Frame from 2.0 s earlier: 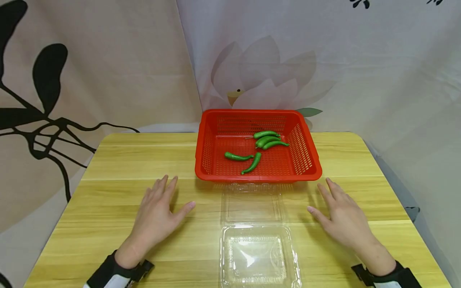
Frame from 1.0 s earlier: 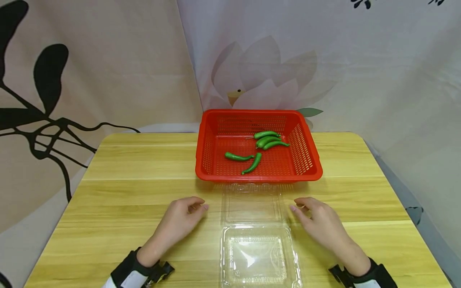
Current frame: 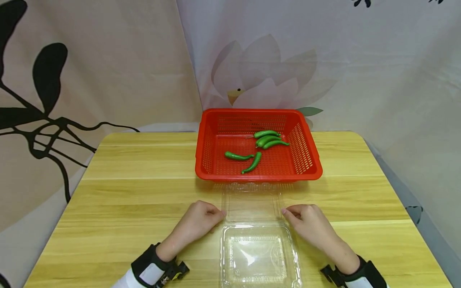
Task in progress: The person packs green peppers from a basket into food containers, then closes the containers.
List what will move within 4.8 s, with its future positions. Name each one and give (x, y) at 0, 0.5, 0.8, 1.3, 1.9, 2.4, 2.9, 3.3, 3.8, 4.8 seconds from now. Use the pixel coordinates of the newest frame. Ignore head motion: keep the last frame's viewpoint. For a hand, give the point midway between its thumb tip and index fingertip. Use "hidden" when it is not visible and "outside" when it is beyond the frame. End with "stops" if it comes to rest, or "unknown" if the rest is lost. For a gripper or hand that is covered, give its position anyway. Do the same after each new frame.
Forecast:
clear plastic clamshell container: (256, 233) (255, 236) (256, 238) (255, 240) (254, 241) (253, 240) (252, 232) (249, 228) (247, 225) (243, 222)
left hand: (219, 219) (222, 220) (222, 225) (220, 230) (219, 231) (218, 228) (218, 220) (217, 220) (216, 218) (213, 214)
right hand: (278, 212) (278, 216) (280, 220) (279, 225) (280, 227) (280, 226) (277, 218) (276, 214) (272, 209) (279, 197)

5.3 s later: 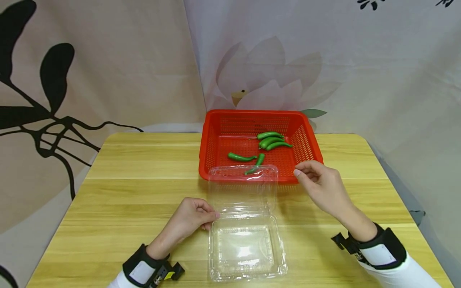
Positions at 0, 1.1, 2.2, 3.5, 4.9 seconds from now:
green pepper: (258, 165) (258, 165) (258, 165) (258, 164) (269, 144)
right hand: (292, 172) (273, 151) (259, 157) (256, 158) (262, 147)

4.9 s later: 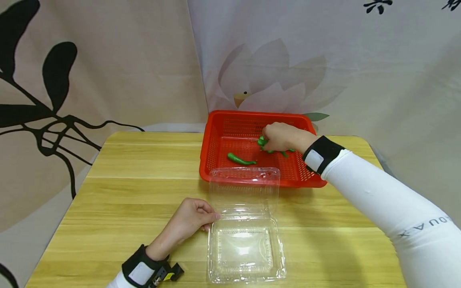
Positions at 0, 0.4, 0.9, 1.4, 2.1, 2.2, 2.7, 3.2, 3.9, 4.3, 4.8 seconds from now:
green pepper: (272, 145) (274, 137) (275, 138) (272, 154) (257, 194) (255, 200) (242, 232) stops
right hand: (264, 148) (268, 141) (270, 142) (268, 157) (252, 196) (249, 203) (238, 234) (240, 238) (238, 236) stops

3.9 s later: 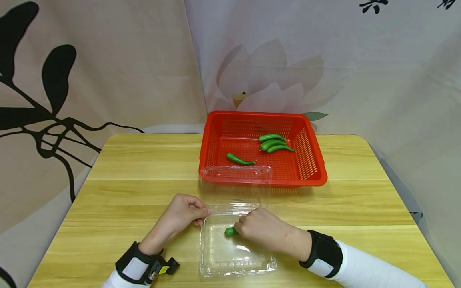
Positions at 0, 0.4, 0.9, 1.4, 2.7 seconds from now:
right hand: (237, 236) (239, 232) (238, 233) (237, 222) (263, 119)

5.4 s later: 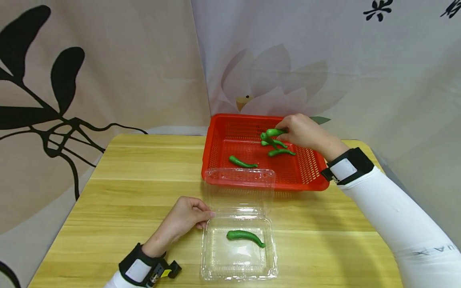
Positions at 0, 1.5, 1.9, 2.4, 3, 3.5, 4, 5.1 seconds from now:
pair of green peppers: (275, 136) (287, 156) (279, 184) (255, 222) (244, 240) (241, 244) (242, 244) (246, 241)
right hand: (274, 137) (282, 158) (275, 187) (252, 222) (240, 247) (239, 254) (237, 252) (264, 176)

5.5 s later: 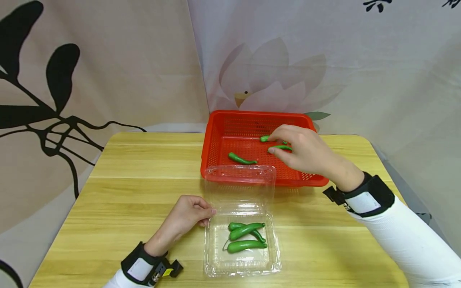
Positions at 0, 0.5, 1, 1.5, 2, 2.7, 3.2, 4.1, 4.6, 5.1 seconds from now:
green pepper: (282, 147) (282, 147) (282, 147) (282, 147) (275, 148) (276, 139) (272, 131) (272, 137) (267, 159) (255, 194)
right hand: (266, 147) (265, 134) (264, 138) (269, 148) (270, 149) (274, 139) (268, 135) (269, 141) (264, 163) (251, 196)

